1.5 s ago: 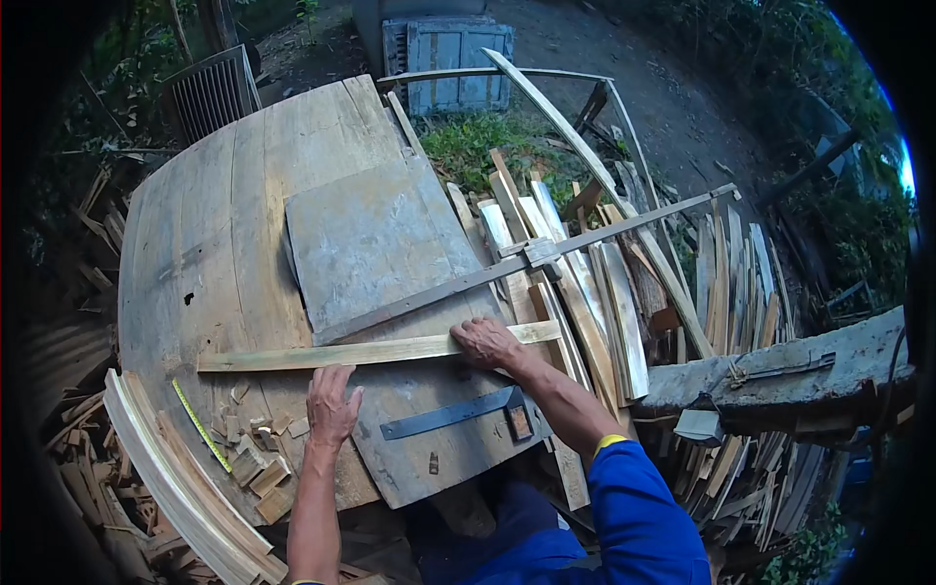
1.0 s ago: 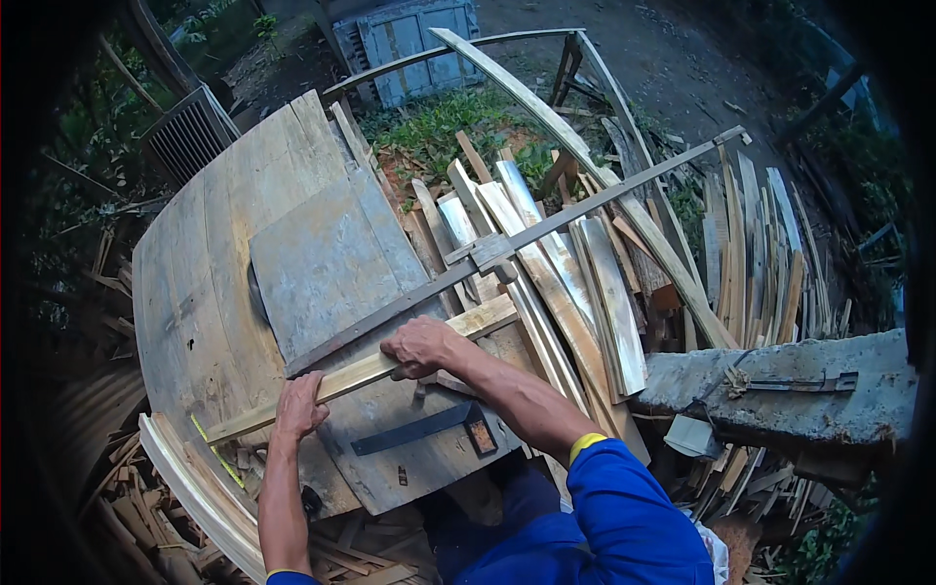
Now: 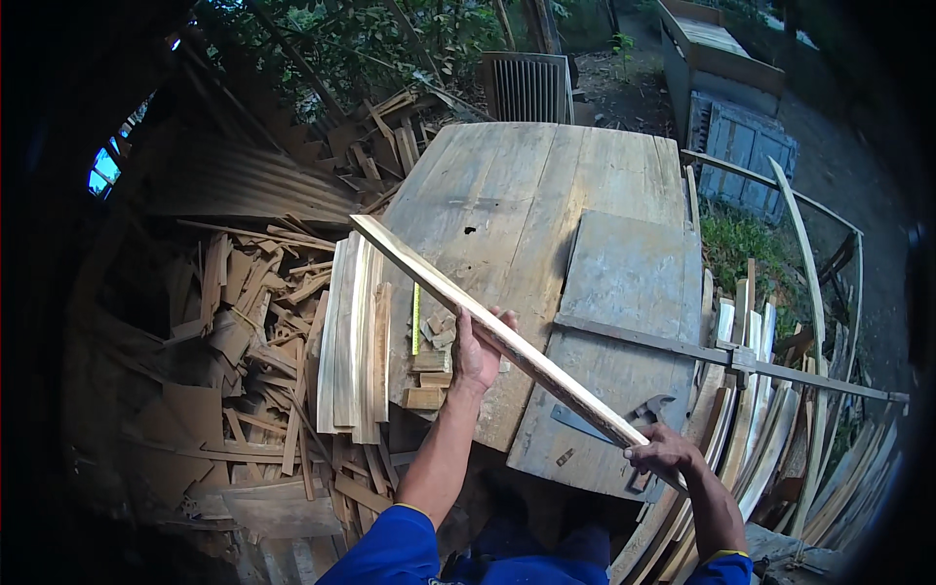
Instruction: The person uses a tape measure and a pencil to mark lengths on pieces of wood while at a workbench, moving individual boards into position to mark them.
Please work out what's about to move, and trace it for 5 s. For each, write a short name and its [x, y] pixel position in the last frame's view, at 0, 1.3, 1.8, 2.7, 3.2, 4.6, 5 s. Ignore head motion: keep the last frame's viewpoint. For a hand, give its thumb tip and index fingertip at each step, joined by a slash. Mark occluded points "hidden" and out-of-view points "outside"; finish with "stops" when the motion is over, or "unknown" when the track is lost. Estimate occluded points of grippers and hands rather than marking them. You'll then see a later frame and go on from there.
long pale wooden board: [512, 345] [602, 361] [607, 358] [568, 353] [581, 353] [563, 350] [584, 345]
left hand: [461, 308]/[487, 307] [558, 368]/[572, 347] [560, 365]/[573, 350] [580, 375]/[585, 350] [588, 355]/[591, 349] [465, 346]/[447, 336] [468, 343]/[459, 329]
right hand: [626, 456]/[629, 453] [653, 396]/[664, 370] [665, 376]/[663, 359] [675, 377]/[674, 364] [671, 390]/[679, 366] [663, 377]/[671, 346] [664, 375]/[674, 344]

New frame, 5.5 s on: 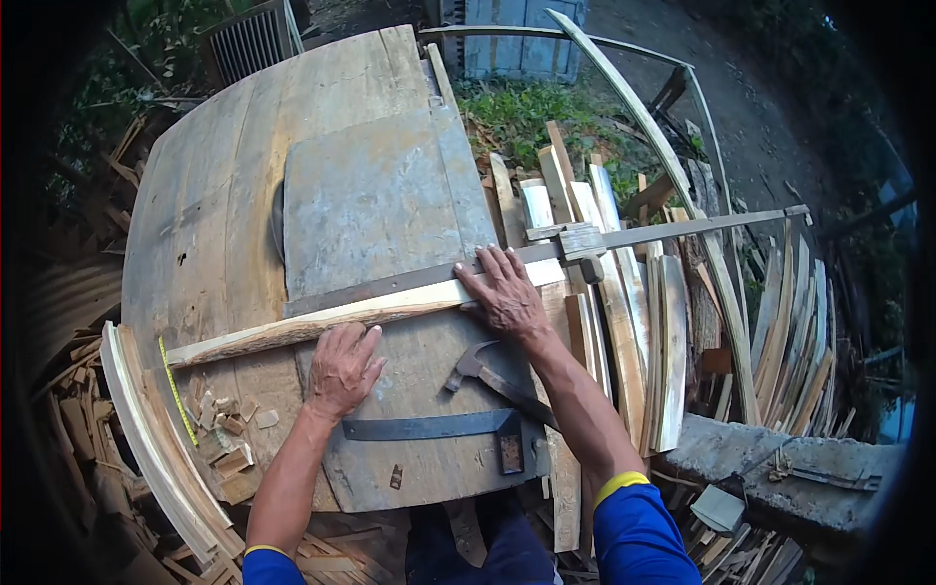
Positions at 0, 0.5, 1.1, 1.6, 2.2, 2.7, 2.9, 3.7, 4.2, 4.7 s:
long pale wooden board: [373, 310] [418, 296] [422, 292] [421, 292] [408, 303] [371, 308] [369, 308] [416, 284] [430, 283] [405, 291]
grey sliding saw sled with fence: [398, 290] [398, 290] [398, 290] [398, 290] [398, 290] [402, 283] [397, 283] [422, 269] [435, 263] [413, 271]
left hand: [381, 362]/[378, 328] [415, 320]/[430, 271] [408, 317]/[425, 270] [416, 315]/[411, 256] [418, 325]/[389, 273] [440, 314]/[402, 264] [445, 313]/[411, 264] [416, 298]/[394, 252] [407, 291]/[396, 247] [414, 297]/[396, 256]
right hand: [468, 306]/[463, 266] [469, 301]/[458, 273] [467, 298]/[457, 274] [463, 301]/[453, 275] [455, 303]/[447, 265] [467, 302]/[465, 252] [470, 303]/[469, 252] [513, 270]/[488, 232] [513, 261]/[480, 244] [461, 299]/[463, 244]

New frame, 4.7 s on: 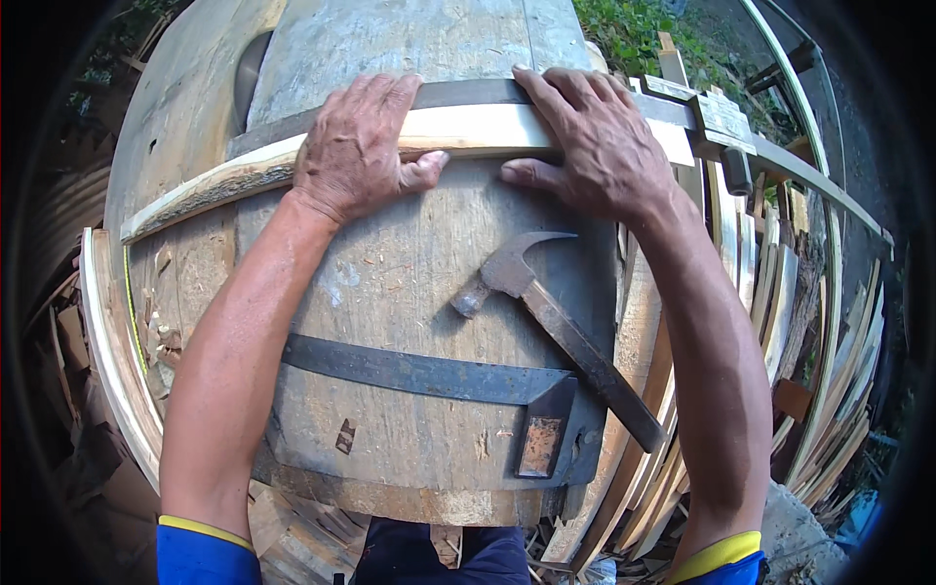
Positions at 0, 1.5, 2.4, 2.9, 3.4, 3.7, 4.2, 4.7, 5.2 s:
long pale wooden board: [417, 132] [455, 122] [449, 146] [464, 153] hidden [344, 52] [413, 140] [419, 150] [419, 156]
grey sliding saw sled with fence: [439, 110] [402, 111] [394, 96] [417, 92] [417, 92] [417, 92] [417, 92] [407, 109] [404, 115]
left hand: [431, 150]/[414, 77] [481, 158]/[441, 69] [480, 179]/[453, 90] [468, 202]/[475, 124] unknown
right hand: [514, 162]/[533, 70] [540, 156]/[564, 64] [538, 182]/[554, 91] [569, 178]/[566, 130] outside [531, 138]/[522, 57] [517, 186]/[499, 125] [505, 190]/[483, 108] [503, 194]/[496, 103]

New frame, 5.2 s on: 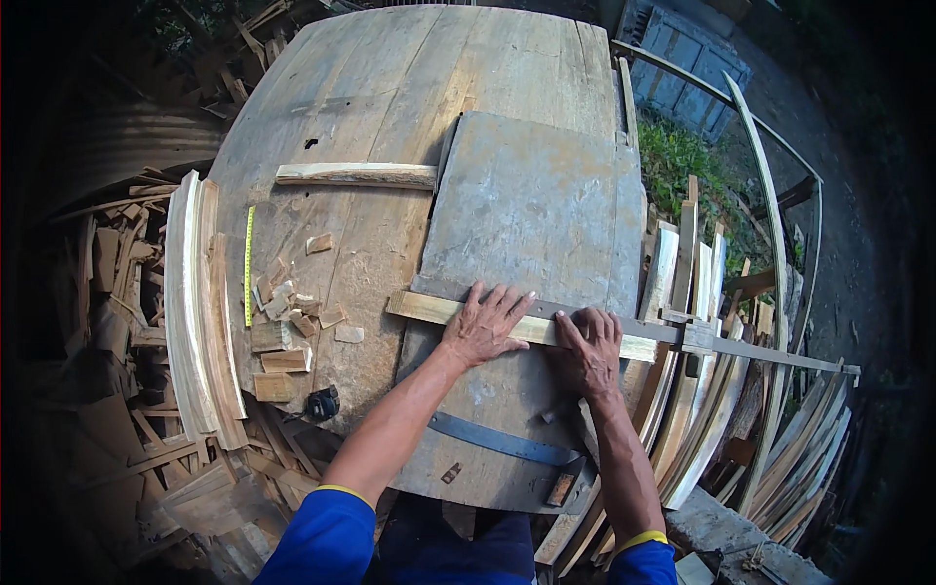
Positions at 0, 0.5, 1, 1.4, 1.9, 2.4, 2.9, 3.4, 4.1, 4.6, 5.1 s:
long pale wooden board: [526, 328] [536, 278] [551, 221] [554, 214] [556, 203] [558, 202] [561, 230] [588, 217] [554, 162] [554, 207] [563, 210]
grey sliding saw sled with fence: [524, 303] [532, 259] [542, 210] [545, 199] [546, 188] [546, 190] [549, 212] stops
left hand: [528, 348]/[532, 295] [538, 299]/[540, 246] unknown
right hand: [561, 354]/[570, 313] [566, 304]/[586, 255] [577, 243]/[593, 199] [582, 239]/[598, 193] [579, 226]/[595, 183] [575, 222]/[593, 181] [578, 243]/[595, 221] [622, 250]/[631, 224] [597, 200]/[590, 168] [553, 194]/[556, 186] [560, 209]/[569, 197]

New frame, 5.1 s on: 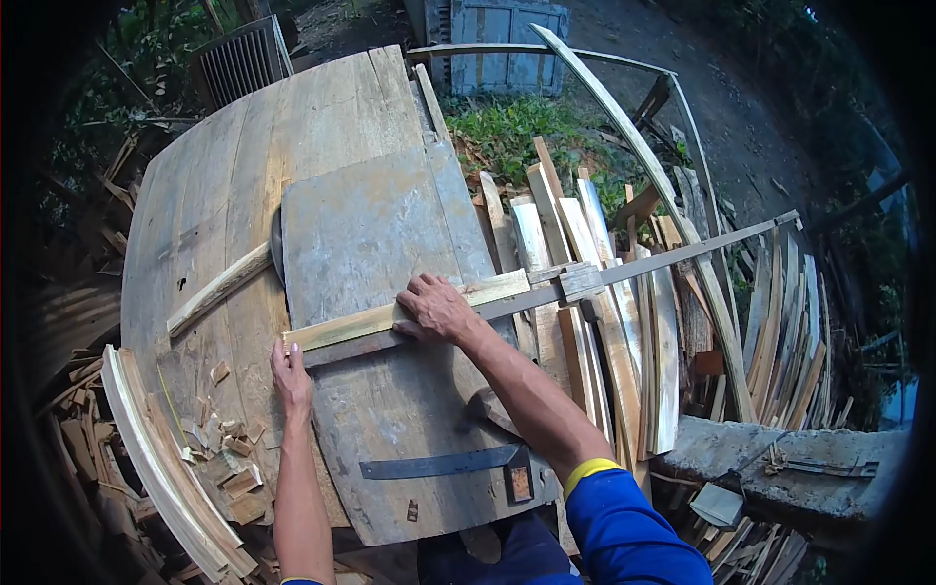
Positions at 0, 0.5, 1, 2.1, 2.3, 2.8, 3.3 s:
long pale wooden board: [407, 312] [411, 308] [414, 308] [395, 249] [394, 245] [408, 324] [383, 334]
grey sliding saw sled with fence: [398, 333] [398, 333] [403, 327] [393, 270] [390, 265] [426, 343] [393, 355]
left hand: [295, 347]/[283, 337] [297, 358]/[268, 342] [423, 347]/[407, 298] [403, 285]/[388, 239] [404, 282]/[389, 237] [424, 361]/[401, 307] unknown
right hand: [400, 326]/[407, 301] [413, 323]/[414, 290] [529, 342]/[530, 331] [514, 224]/[506, 228] [516, 225]/[511, 227] [552, 291]/[552, 300] [384, 428]/[388, 408]

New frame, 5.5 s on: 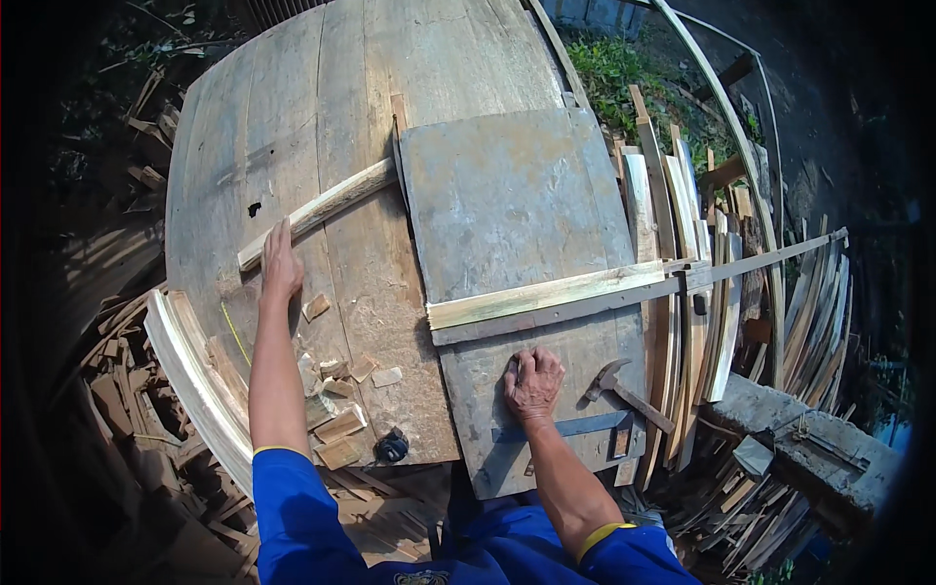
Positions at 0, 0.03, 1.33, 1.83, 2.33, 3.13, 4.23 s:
short bark-edged wood offcut: [317, 211] [320, 209] [458, 447] [483, 444] [510, 373] [538, 318] [414, 338]
left hand: [291, 253]/[281, 215] [296, 252]/[288, 213] [414, 495]/[408, 469] [482, 486]/[465, 463] [498, 422]/[496, 389] [504, 373]/[495, 330] [443, 377]/[413, 379]
right hand: [513, 372]/[520, 356] [514, 372]/[521, 356] [522, 359]/[527, 340] [580, 303]/[590, 269] [554, 378]/[543, 355] [566, 334]/[561, 313] [589, 305]/[592, 291]

